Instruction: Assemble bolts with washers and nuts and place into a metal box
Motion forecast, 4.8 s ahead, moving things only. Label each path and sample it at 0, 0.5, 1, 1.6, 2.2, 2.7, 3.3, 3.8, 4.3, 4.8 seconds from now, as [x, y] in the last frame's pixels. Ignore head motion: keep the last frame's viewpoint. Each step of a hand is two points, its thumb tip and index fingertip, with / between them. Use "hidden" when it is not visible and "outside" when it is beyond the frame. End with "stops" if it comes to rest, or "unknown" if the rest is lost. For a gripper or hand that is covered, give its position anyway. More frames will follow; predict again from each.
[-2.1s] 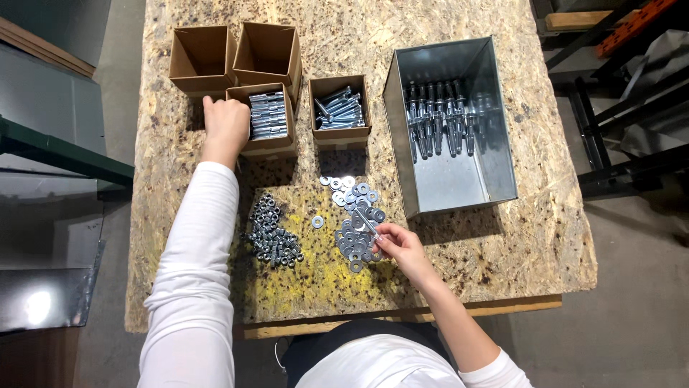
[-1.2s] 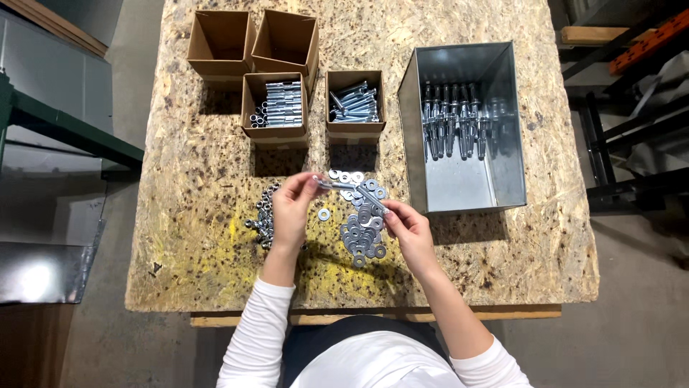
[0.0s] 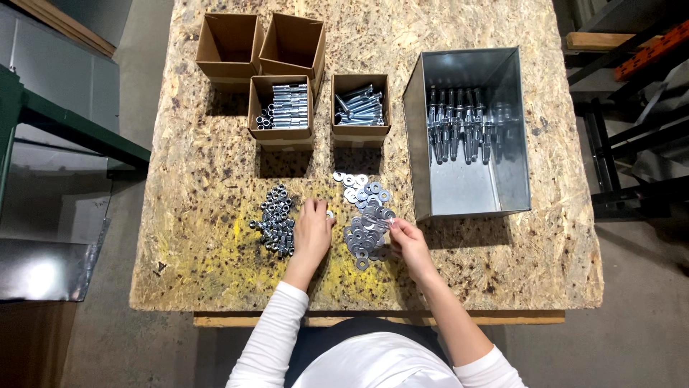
flat steel washer: [329, 214] [339, 216] [351, 219] [359, 221] [357, 223] [357, 221] [356, 225] hidden hidden hidden
steel hex nut: hidden hidden hidden hidden hidden [347, 219] [352, 225] [359, 222] stops
left hand: [333, 221]/[325, 207] [338, 219]/[333, 216] [352, 223]/[346, 222] [315, 239]/[317, 229] [317, 234]/[314, 229] [345, 226]/[346, 217] [351, 224]/[350, 234] [360, 225]/[363, 218] stops
right hand: [395, 226]/[386, 224] [389, 228]/[381, 229] [381, 225]/[373, 228] [385, 227]/[377, 229] [382, 228]/[375, 231] [381, 227]/[372, 228] [382, 230]/[376, 227] [384, 229]/[379, 232] stops

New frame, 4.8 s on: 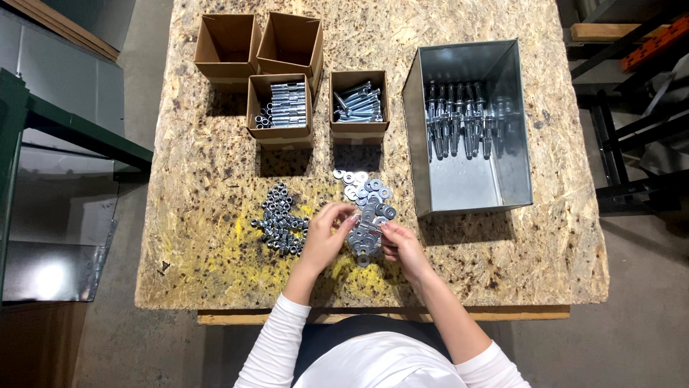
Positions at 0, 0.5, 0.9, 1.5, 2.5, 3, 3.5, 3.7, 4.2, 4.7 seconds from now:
silver bolt: [369, 225] [373, 227] [372, 227] [379, 227] [460, 160] hidden hidden hidden hidden hidden
slotted metal sleeve: [369, 225] [373, 227] [372, 227] [378, 227] [460, 159] hidden hidden hidden hidden hidden
left hand: [356, 219]/[357, 213] [358, 225]/[365, 217] [361, 222]/[359, 217] [367, 217]/[362, 233] [402, 189]/[408, 190] [379, 198]/[383, 209] [371, 200]/[375, 214] [366, 201]/[370, 215] [359, 205]/[362, 218] [353, 214]/[357, 225]
right hand: [383, 228]/[378, 232] [385, 229]/[378, 231] [387, 229]/[381, 230] [389, 234]/[382, 232] [454, 175]/[452, 170] [419, 148]/[423, 144] [426, 141]/[425, 139] [426, 140]/[424, 138] [421, 151]/[421, 145] [426, 159]/[423, 148]

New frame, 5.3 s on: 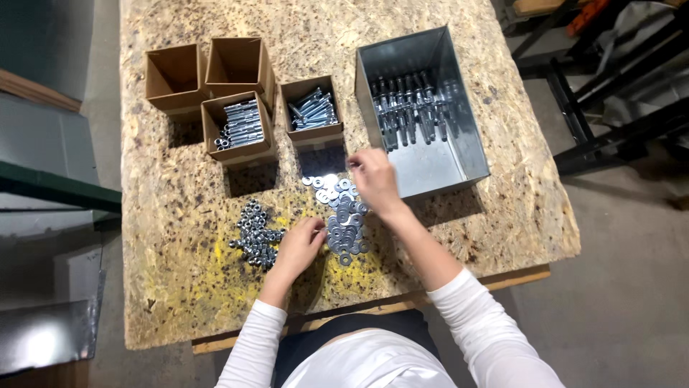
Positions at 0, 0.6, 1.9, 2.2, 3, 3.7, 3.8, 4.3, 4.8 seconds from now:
silver bolt: hidden hidden [325, 164] [334, 198] [310, 224] [307, 237] [304, 237] [309, 241] [363, 228]
slotted metal sleeve: hidden hidden hidden hidden [274, 200] [291, 231] [292, 229] [304, 238] [363, 228]
left hand: [326, 234]/[326, 228] [331, 236]/[327, 224] [243, 120]/[230, 108] [242, 122]/[235, 116] [295, 204]/[291, 201] [312, 243]/[309, 231] [311, 239]/[313, 230] [323, 255]/[321, 238] [338, 223]/[335, 218]
right hand: [351, 168]/[347, 164] [318, 124]/[316, 115] [339, 183]/[336, 174] [347, 216]/[344, 204] [319, 244]/[313, 231] [307, 247]/[304, 224] [307, 250]/[303, 225] [327, 248]/[316, 242] [374, 238]/[364, 229]

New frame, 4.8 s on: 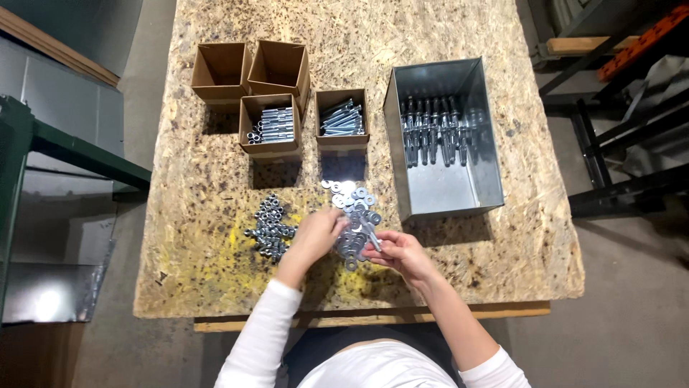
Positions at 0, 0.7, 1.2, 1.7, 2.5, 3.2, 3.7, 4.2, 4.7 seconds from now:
silver bolt: [370, 235] [407, 234] [387, 229] [379, 231] [376, 235] [376, 236] [375, 237] [371, 241] [375, 233]
slotted metal sleeve: [370, 235] [407, 234] [387, 229] [379, 231] [376, 235] [376, 236] [375, 237] [371, 241] [375, 233]
flat steel washer: hidden hidden [374, 206] [368, 214] [367, 225] [367, 227] [367, 228] [359, 235] hidden
left hand: [347, 227]/[345, 221] [369, 204]/[363, 194] [376, 211]/[377, 207] [364, 226]/[370, 209] [321, 226]/[313, 216] [302, 231]/[296, 230] [306, 222]/[301, 221] [358, 226]/[352, 240] [369, 224]/[362, 238]
right hand: [379, 246]/[371, 236] [419, 246]/[410, 238] [401, 245]/[393, 234] [390, 244]/[382, 234] [386, 244]/[379, 234] [387, 247]/[380, 237] [387, 248]/[379, 237] [385, 251]/[376, 239] [386, 234]/[378, 229]

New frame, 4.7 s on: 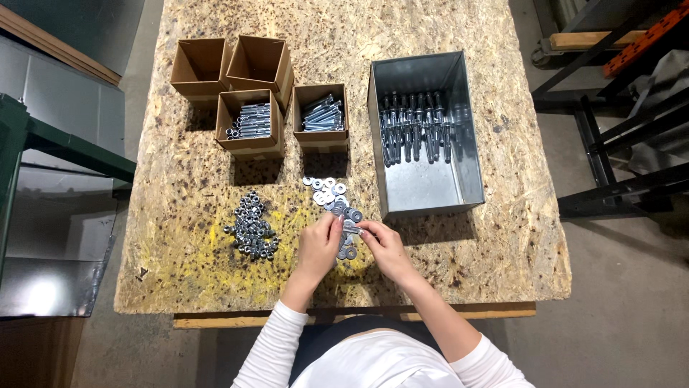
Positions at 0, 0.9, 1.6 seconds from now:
left hand: [343, 220]/[337, 234] [329, 218]/[328, 247] [337, 226]/[342, 219]

